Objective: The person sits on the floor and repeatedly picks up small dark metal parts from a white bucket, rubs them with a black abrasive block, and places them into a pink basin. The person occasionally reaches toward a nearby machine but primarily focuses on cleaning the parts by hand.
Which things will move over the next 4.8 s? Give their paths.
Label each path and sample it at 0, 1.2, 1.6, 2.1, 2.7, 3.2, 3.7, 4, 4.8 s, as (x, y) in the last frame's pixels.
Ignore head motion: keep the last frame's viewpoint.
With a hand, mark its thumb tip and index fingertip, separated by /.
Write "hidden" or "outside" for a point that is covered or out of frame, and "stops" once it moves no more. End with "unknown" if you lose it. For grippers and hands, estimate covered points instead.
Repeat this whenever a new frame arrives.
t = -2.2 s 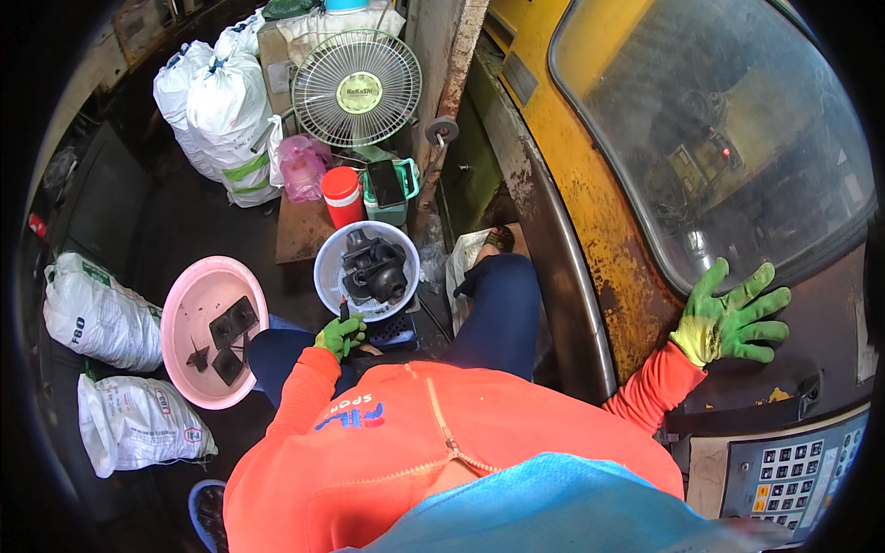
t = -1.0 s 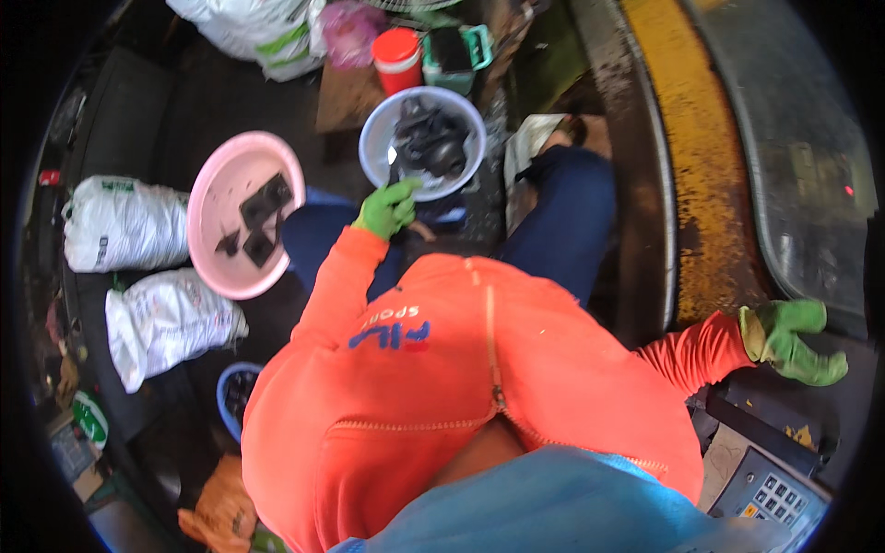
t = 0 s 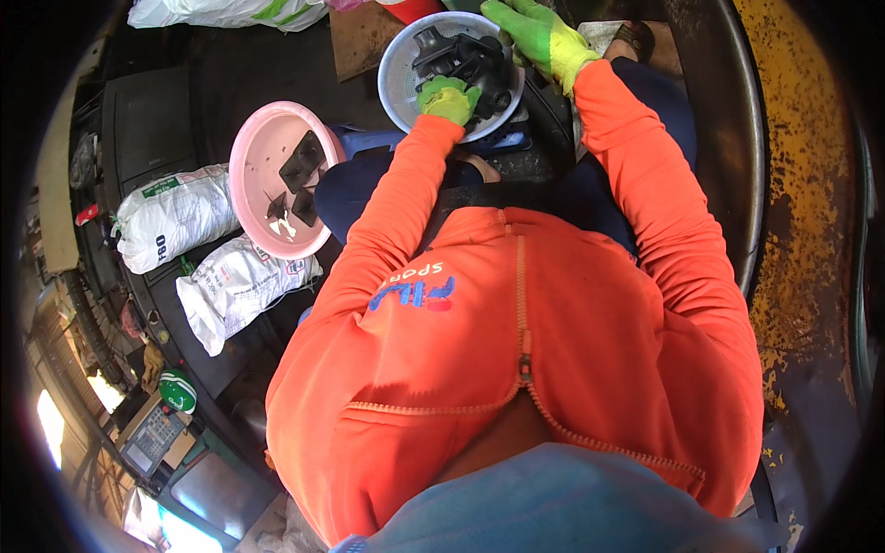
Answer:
black horn-shaped part with square flange: (467, 94) (397, 65) (438, 75) (433, 80) (459, 110) (458, 124) (471, 102) (473, 128) (479, 105)
left hand: (475, 95)/(463, 93) (443, 78)/(397, 35) (451, 95)/(398, 30) (457, 82)/(425, 44) (488, 128)/(482, 80) (455, 165)/(496, 90) (502, 116)/(472, 67) (496, 154)/(498, 100) (519, 119)/(481, 67)
right hand: (485, 9)/(487, 17) (500, 23)/(484, 20) (473, 46)/(451, 43) (454, 107)/(442, 57) (453, 155)/(421, 101) (448, 126)/(427, 101) (451, 129)/(426, 83) (478, 166)/(437, 115) (457, 122)/(446, 68)

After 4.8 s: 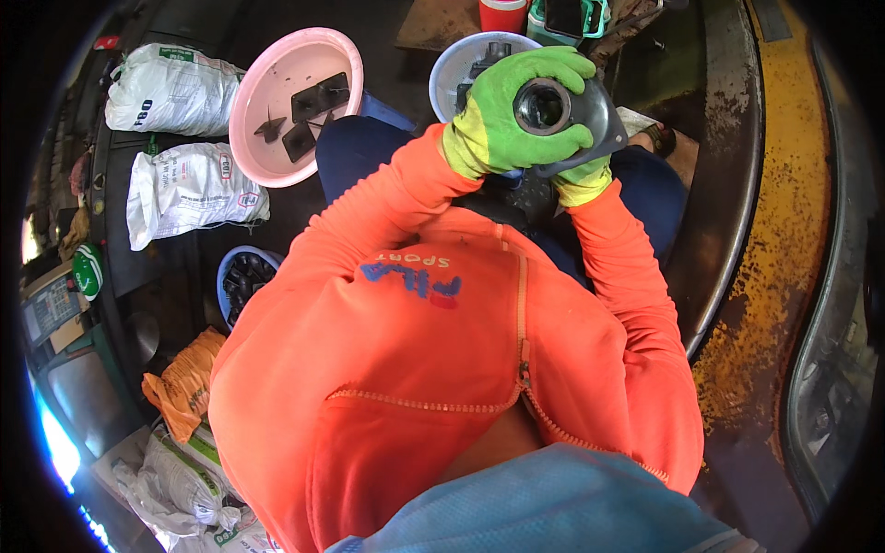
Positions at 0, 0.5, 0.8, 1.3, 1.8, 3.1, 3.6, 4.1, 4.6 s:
black horn-shaped part with square flange: (556, 116) (542, 135) (528, 156) (555, 103) (543, 137) (537, 197) (521, 93) (479, 95) (476, 91)
left hand: (578, 144)/(577, 91) (546, 165)/(571, 128) (518, 200)/(563, 165) (578, 130)/(572, 75) (550, 172)/(577, 130) (524, 225)/(570, 213) (518, 108)/(515, 5) (451, 55)/(499, 52) (455, 75)/(497, 48)
right hand: (519, 122)/(537, 77) (502, 184)/(504, 112) (505, 185)/(503, 129) (544, 108)/(558, 67) (503, 181)/(509, 113) (515, 232)/(500, 163) (562, 93)/(535, 78) (545, 105)/(536, 91) (529, 115)/(523, 93)

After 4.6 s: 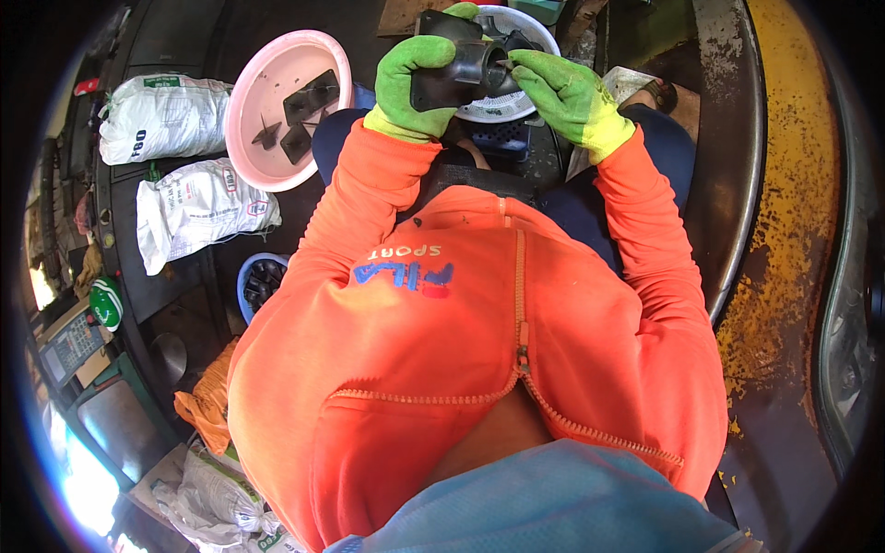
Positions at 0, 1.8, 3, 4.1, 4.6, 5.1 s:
small black-handled trimming knife: (505, 64) hidden (499, 71) (561, 52) (562, 53) hidden
black horn-shaped part with square flange: (458, 64) (479, 112) (453, 35) (405, 27) (250, 155) hidden
left hand: (431, 50)/(472, 18) (442, 72)/(495, 57) (447, 65)/outside (385, 47)/outside (243, 172)/(235, 159) (339, 269)/(333, 277)
right hand: (516, 80)/(508, 59) (513, 100)/(494, 77) (504, 84)/(488, 70) (563, 34)/(539, 40) (562, 31)/(544, 39) (554, 43)/(544, 46)

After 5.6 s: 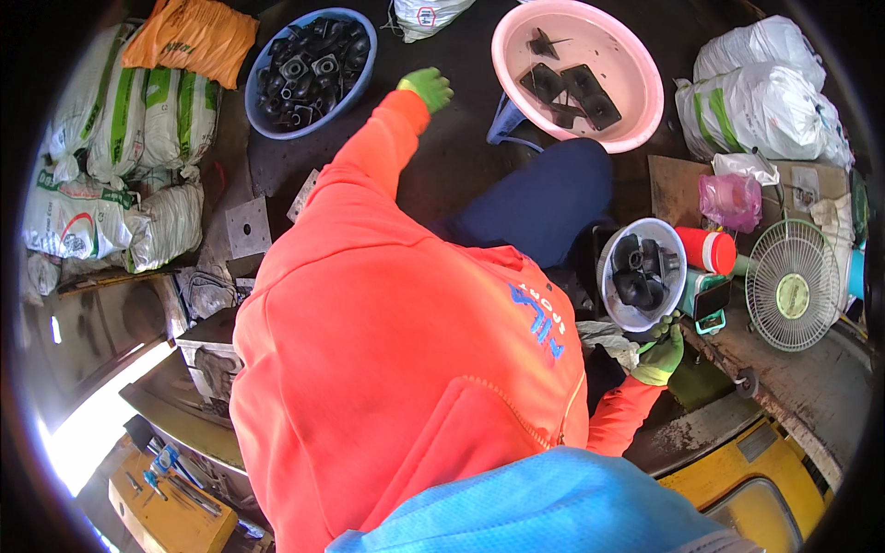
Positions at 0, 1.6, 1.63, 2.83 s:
black horn-shaped part with square flange: hidden (654, 268) (658, 272) (676, 366)
left hand: (435, 98)/(436, 98) (641, 271)/(669, 257) (647, 276)/(674, 259) (658, 377)/(677, 379)
right hand: (676, 328)/(675, 315) (678, 329)/(672, 317) (679, 330)/(673, 317) (640, 346)/(671, 327)

